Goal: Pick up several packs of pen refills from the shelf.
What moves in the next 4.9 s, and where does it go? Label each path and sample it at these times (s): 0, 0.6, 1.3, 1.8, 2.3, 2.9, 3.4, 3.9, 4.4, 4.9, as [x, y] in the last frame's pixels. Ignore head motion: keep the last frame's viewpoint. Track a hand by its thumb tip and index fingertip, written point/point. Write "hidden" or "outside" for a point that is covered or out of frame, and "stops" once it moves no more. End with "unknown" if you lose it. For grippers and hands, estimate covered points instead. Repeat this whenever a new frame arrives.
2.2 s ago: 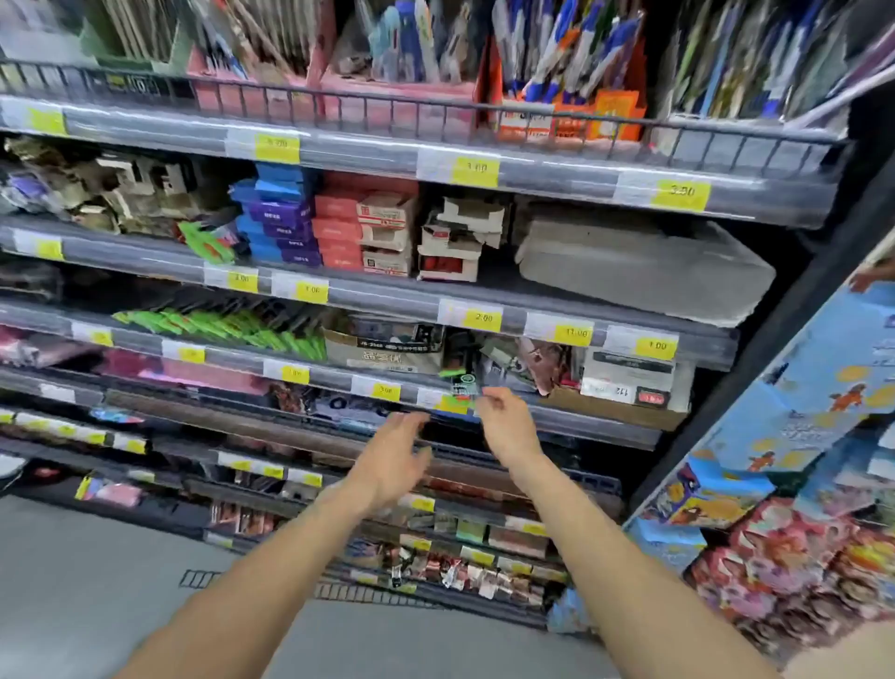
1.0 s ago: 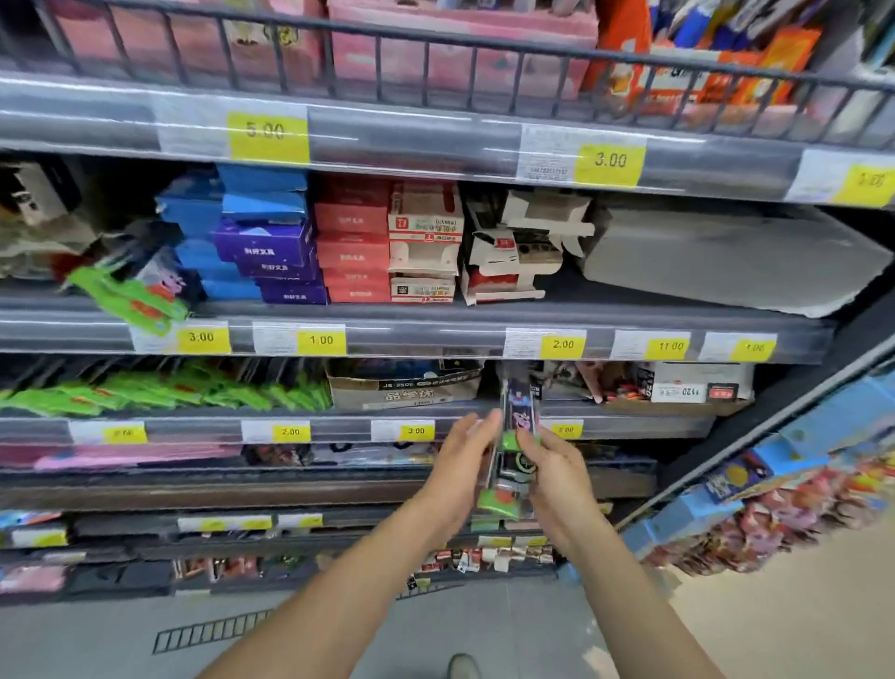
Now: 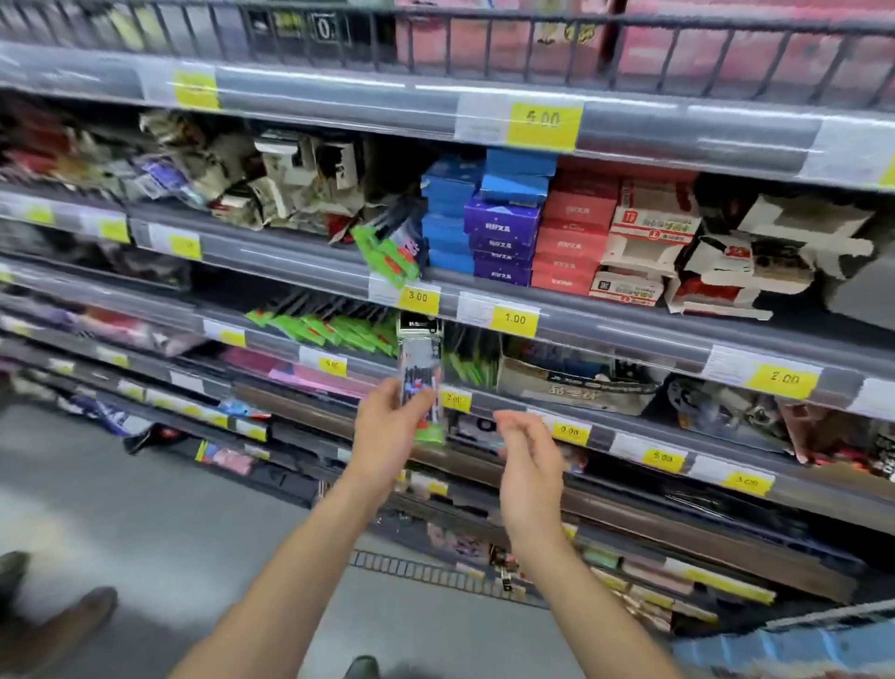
bunch of green cartoon pen refill packs: [392, 244] [392, 244] [378, 248] [313, 310] [289, 364] [405, 354] hidden hidden hidden hidden
pile of green pen refill packs: [357, 326] [357, 326] [357, 326] [357, 326] [357, 326] [357, 326] [412, 335] [404, 329] [397, 326] [397, 328]
left hand: [429, 392]/[433, 394] [385, 318]/[376, 326] [336, 232]/[359, 234] [334, 307]/[344, 290] [314, 366]/[328, 368] [395, 347]/[404, 358] [369, 345]/[375, 309] [318, 293]/[296, 294] [324, 281]/[314, 280] [332, 287]/[334, 288]
right hand: [505, 420]/[489, 416] [420, 290]/[400, 304] [379, 261]/[370, 261] [316, 341]/[307, 363] [294, 431]/[312, 393] [401, 354]/[432, 329] [404, 312]/[427, 335] [424, 331]/[456, 327] [414, 327]/[453, 321] [398, 343]/[441, 319]

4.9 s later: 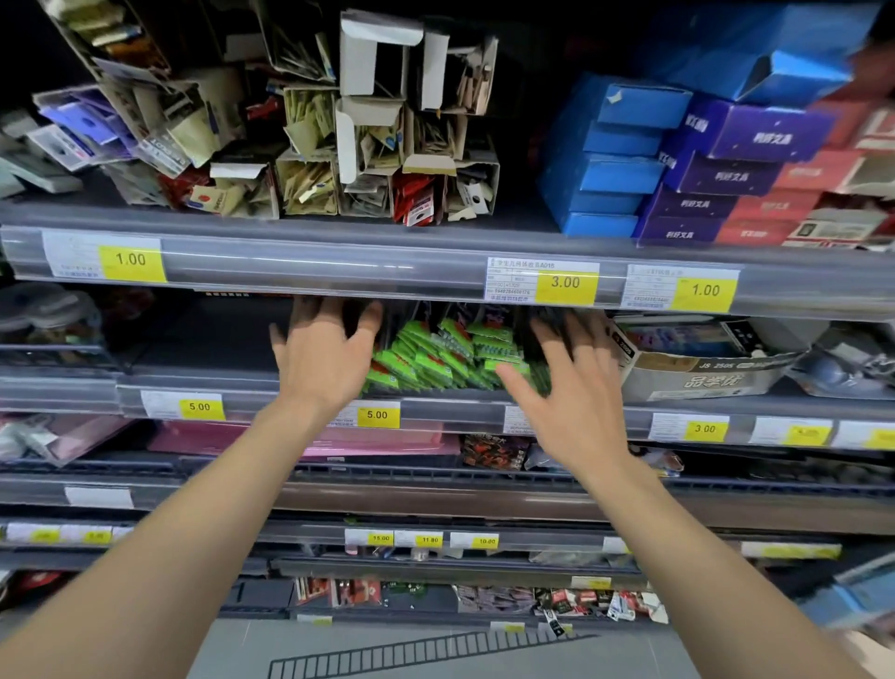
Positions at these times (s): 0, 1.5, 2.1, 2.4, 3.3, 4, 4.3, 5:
pile of green pen refill packs: [445, 350] [432, 336] stops
left hand: [375, 303]/[358, 309] [511, 387]/[514, 382] [433, 377]/[507, 407] [434, 420]/[452, 424] [392, 410]/[395, 395] [383, 350]/[410, 389] [387, 401]/[389, 400] [380, 372]/[384, 377]
right hand: [505, 360]/[535, 322] [564, 345]/[553, 378] [500, 470]/[487, 488] [431, 469]/[442, 440] [444, 349]/[448, 315] [386, 471]/[383, 423] [427, 411]/[421, 411] [439, 362]/[432, 341]

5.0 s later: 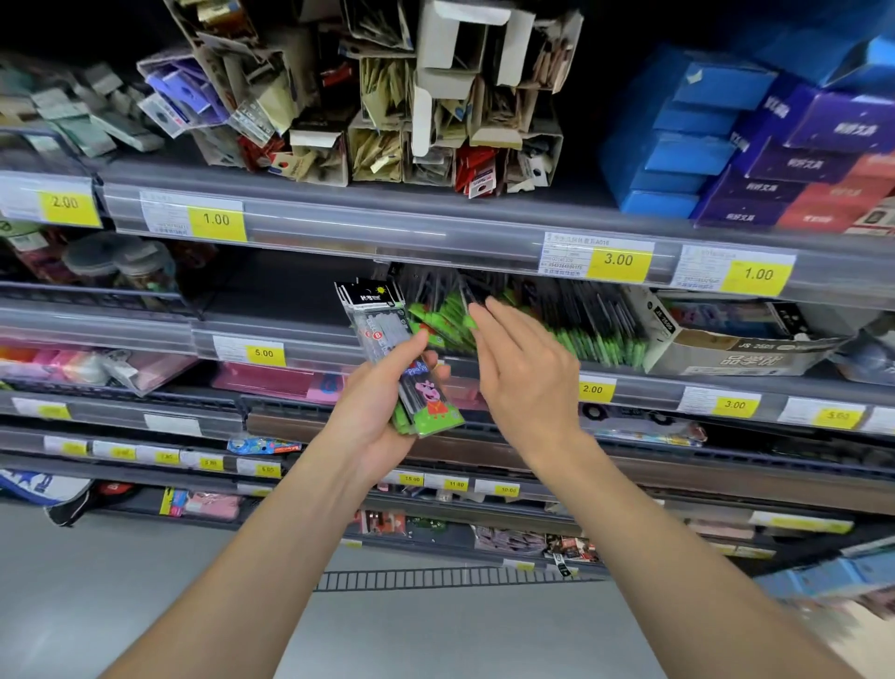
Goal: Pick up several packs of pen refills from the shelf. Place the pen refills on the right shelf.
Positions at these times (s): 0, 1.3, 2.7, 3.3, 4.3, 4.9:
left hand: [435, 335]/[436, 338] [400, 333]/[405, 336] [426, 348]/[434, 350] [430, 336]/[461, 350] outside outside
right hand: [488, 328]/[483, 309] [491, 330]/[535, 297] [516, 331]/[516, 303] [497, 430]/[480, 404] outside outside

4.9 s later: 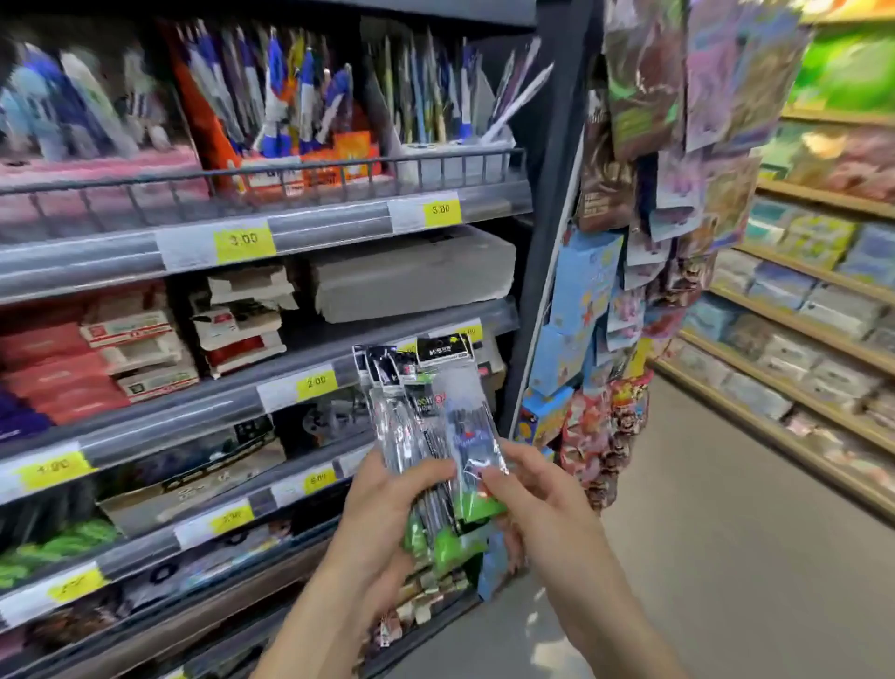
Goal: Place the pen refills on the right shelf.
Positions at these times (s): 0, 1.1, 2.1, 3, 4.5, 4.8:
green cartoon pen refill pack: [464, 427] [462, 272] [477, 277] stops
black and green pen refill pack: hidden [453, 294] [456, 278] [461, 268] [471, 241] [471, 241]
left hand: [461, 476]/[451, 443] [440, 331]/[430, 322] [439, 300]/[428, 301] [434, 309]/[423, 312] [417, 318]/[405, 319] [402, 308]/[405, 315]
right hand: [482, 460]/[474, 443] [478, 277]/[482, 278] [447, 312]/[439, 301] [474, 278]/[467, 277] [439, 322]/[432, 299] [434, 320]/[429, 297]

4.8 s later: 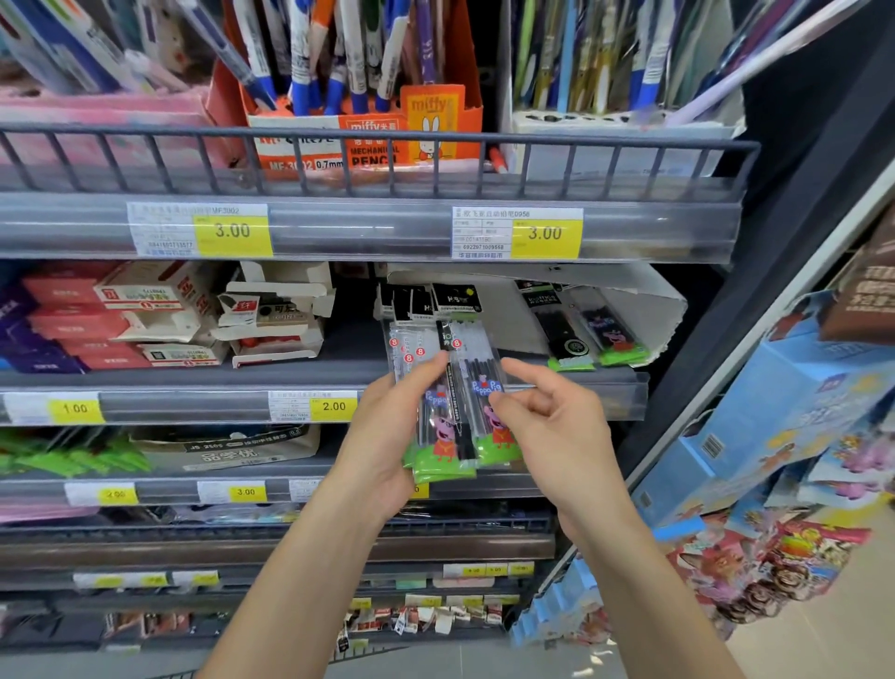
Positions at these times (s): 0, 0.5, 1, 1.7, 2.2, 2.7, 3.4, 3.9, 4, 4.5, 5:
green cartoon pen refill pack: [478, 378] [497, 353] [510, 311] [515, 323] stops
green cartoon pen refill pack: [432, 391] [444, 381] [429, 374] [446, 367] [486, 334] [467, 311] [487, 321] stops
green cartoon pen refill pack: hidden hidden hidden [410, 368] [414, 366] [409, 365] [436, 356] [451, 332] [452, 321] [433, 324] [450, 325]
black pen refill pack: hidden hidden hidden hidden hidden hidden [393, 346] [371, 368] [366, 368] [382, 377] [423, 346]
left hand: [453, 360]/[461, 365] [457, 366]/[456, 361] [439, 359]/[441, 357] [438, 362]/[448, 358] [413, 366]/[434, 365] [407, 366]/[428, 364] [419, 352]/[448, 363] [388, 354]/[406, 367] [379, 358]/[395, 364] [388, 373]/[400, 374] [415, 327]/[405, 319]
right hand: [493, 391]/[500, 353] [473, 396]/[493, 357] [485, 341]/[517, 340] [460, 384]/[467, 345] [493, 336]/[504, 310] [467, 337]/[477, 332] [450, 397]/[469, 345] [461, 345]/[466, 326] [456, 329]/[455, 333] [427, 334]/[454, 334] [457, 331]/[449, 332]

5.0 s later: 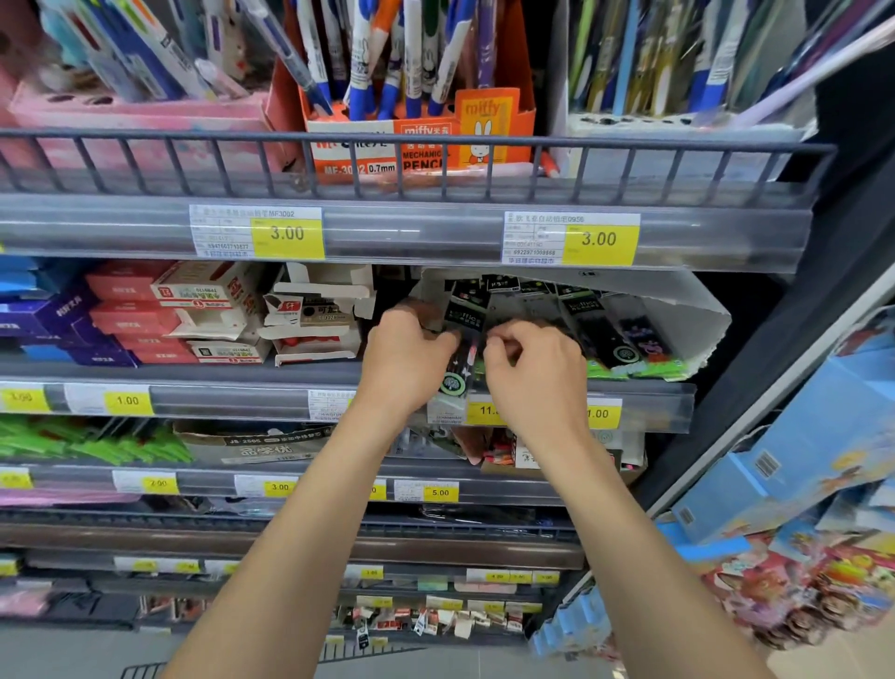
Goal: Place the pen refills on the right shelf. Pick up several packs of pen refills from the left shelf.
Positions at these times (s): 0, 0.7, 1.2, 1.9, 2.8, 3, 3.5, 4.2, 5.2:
green cartoon pen refill pack: [487, 329] [512, 331] [512, 331] [512, 331] hidden hidden hidden hidden hidden
black pen refill pack: [460, 350] [467, 312] [468, 318] [468, 318] hidden hidden hidden hidden hidden
left hand: [454, 331]/[442, 322] [489, 349]/[483, 330] [493, 337]/[485, 342] [188, 522]/[194, 511] outside outside outside outside outside
right hand: [497, 336]/[488, 336] [612, 364]/[613, 359] [616, 361]/[621, 359] [302, 510]/[295, 500] [10, 450]/[46, 407] [33, 454]/[45, 418] [22, 470]/[11, 432] outside outside

